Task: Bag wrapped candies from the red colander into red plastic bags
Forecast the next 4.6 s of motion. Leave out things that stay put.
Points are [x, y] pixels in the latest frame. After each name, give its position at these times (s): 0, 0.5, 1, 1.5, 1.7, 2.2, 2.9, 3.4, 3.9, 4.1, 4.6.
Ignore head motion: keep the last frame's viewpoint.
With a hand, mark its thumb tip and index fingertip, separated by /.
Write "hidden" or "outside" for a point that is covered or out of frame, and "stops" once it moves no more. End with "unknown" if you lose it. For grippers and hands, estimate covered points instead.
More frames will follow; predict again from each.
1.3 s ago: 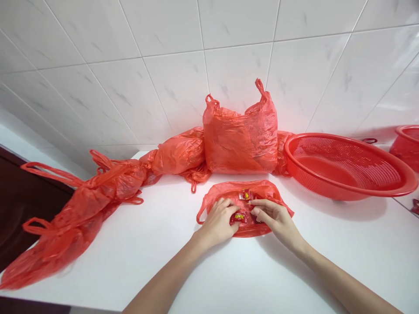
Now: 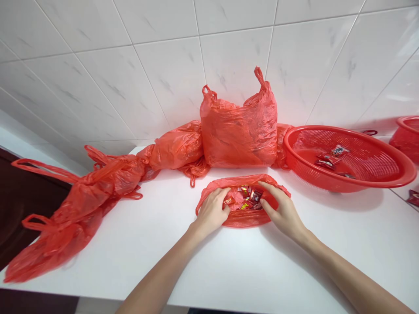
dark red candy with white label: [255, 198] [255, 198] [260, 204] [255, 198] [254, 203] [248, 208] [253, 205] [253, 196] [237, 190] [237, 190] hidden
left hand: [223, 205]/[232, 189] [232, 207]/[229, 181] [240, 212]/[248, 199] [250, 210]/[250, 192] [248, 204]/[251, 206] [243, 196]/[236, 212] [251, 210]/[248, 218] [244, 200]/[247, 205] [229, 195]/[236, 194] [215, 200]/[219, 191] [175, 158]/[171, 143]
right hand: [262, 198]/[256, 182] [266, 199]/[263, 173] [269, 209]/[261, 203] [261, 200]/[253, 205] [258, 201]/[253, 217] [249, 216]/[252, 222] [256, 204]/[256, 209] [265, 191]/[262, 196] [277, 186]/[279, 177] [274, 185]/[279, 178] [341, 132]/[338, 147]

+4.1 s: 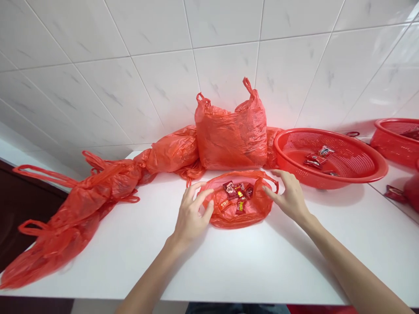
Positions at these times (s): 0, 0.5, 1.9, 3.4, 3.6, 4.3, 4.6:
red plastic bag: [236, 200] [239, 203] [262, 201] [253, 208] [253, 209] [256, 204] [253, 204]
left hand: [209, 200]/[213, 191] [171, 161]/[167, 148] [208, 138]/[199, 120] [240, 163]/[238, 160] [243, 170]/[235, 185] [246, 173]/[241, 182] [236, 165]/[237, 170]
right hand: [264, 184]/[269, 178] [309, 135]/[311, 148] [274, 135]/[278, 150] [247, 183]/[248, 183] [250, 180]/[244, 180] [249, 175]/[248, 170] [240, 177]/[238, 172]

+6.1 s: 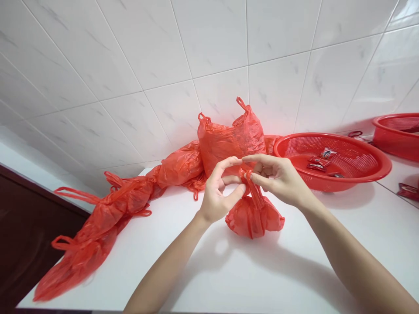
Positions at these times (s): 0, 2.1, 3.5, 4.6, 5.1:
red plastic bag: [254, 213] hidden [76, 234] stops
red plastic bag: hidden hidden [200, 62] [230, 130] [220, 131]
left hand: [247, 186]/[240, 162] [87, 186]/[71, 182] [153, 40]/[162, 56] [227, 150]/[224, 145] [214, 140]/[212, 135]
right hand: [249, 176]/[240, 163] [251, 241]/[242, 246] [248, 230]/[240, 216] [239, 163]/[236, 137] [225, 155]/[226, 137]

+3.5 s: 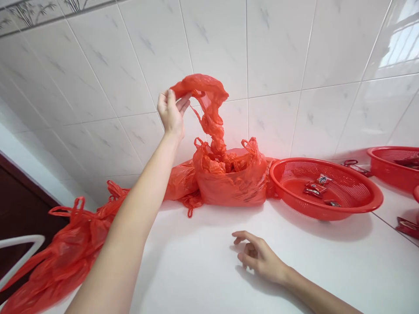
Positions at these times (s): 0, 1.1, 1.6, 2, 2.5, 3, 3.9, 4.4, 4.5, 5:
red plastic bag: [206, 98] [229, 151] [219, 152] [209, 144] [161, 114] [171, 163] [192, 262] [206, 258] [209, 257] [213, 216]
left hand: [171, 83]/[176, 93] [225, 169]/[223, 164] [213, 159]/[211, 155] [195, 118]/[195, 129] [86, 54]/[111, 75] unknown
right hand: [239, 257]/[232, 240] [234, 184]/[233, 159] [223, 174]/[225, 157] [225, 169]/[229, 163] [226, 164]/[231, 158] [222, 167]/[222, 158] [221, 254]/[216, 226] [231, 227]/[224, 229] [230, 222]/[224, 226] [244, 219]/[232, 221]

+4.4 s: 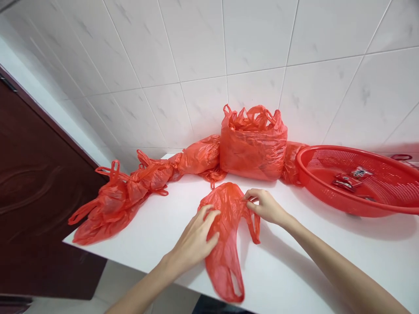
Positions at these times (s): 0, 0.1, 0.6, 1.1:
red plastic bag: [226, 227] [228, 226] [236, 192] [247, 205]
left hand: [214, 233]/[222, 216] [232, 239]/[239, 229] [226, 205]/[225, 194] unknown
right hand: [250, 204]/[243, 205] [250, 200]/[244, 202] [268, 199]/[256, 199] [275, 205]/[250, 211]

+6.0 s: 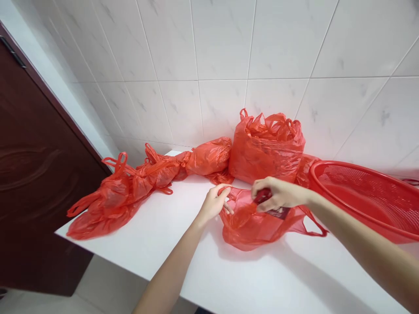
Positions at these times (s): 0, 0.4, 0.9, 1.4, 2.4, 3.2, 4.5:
red plastic bag: [259, 222] [253, 216] [259, 216] [283, 200] [284, 214] [292, 220] [280, 219]
handful of red wrapped candies: [270, 202] [261, 208] [252, 214] hidden hidden hidden hidden
left hand: [232, 187]/[233, 188] [231, 185]/[232, 186] [230, 184]/[229, 186] [243, 150]/[240, 143] [304, 154]/[296, 143] [276, 218]/[283, 216] [283, 167]/[280, 195]

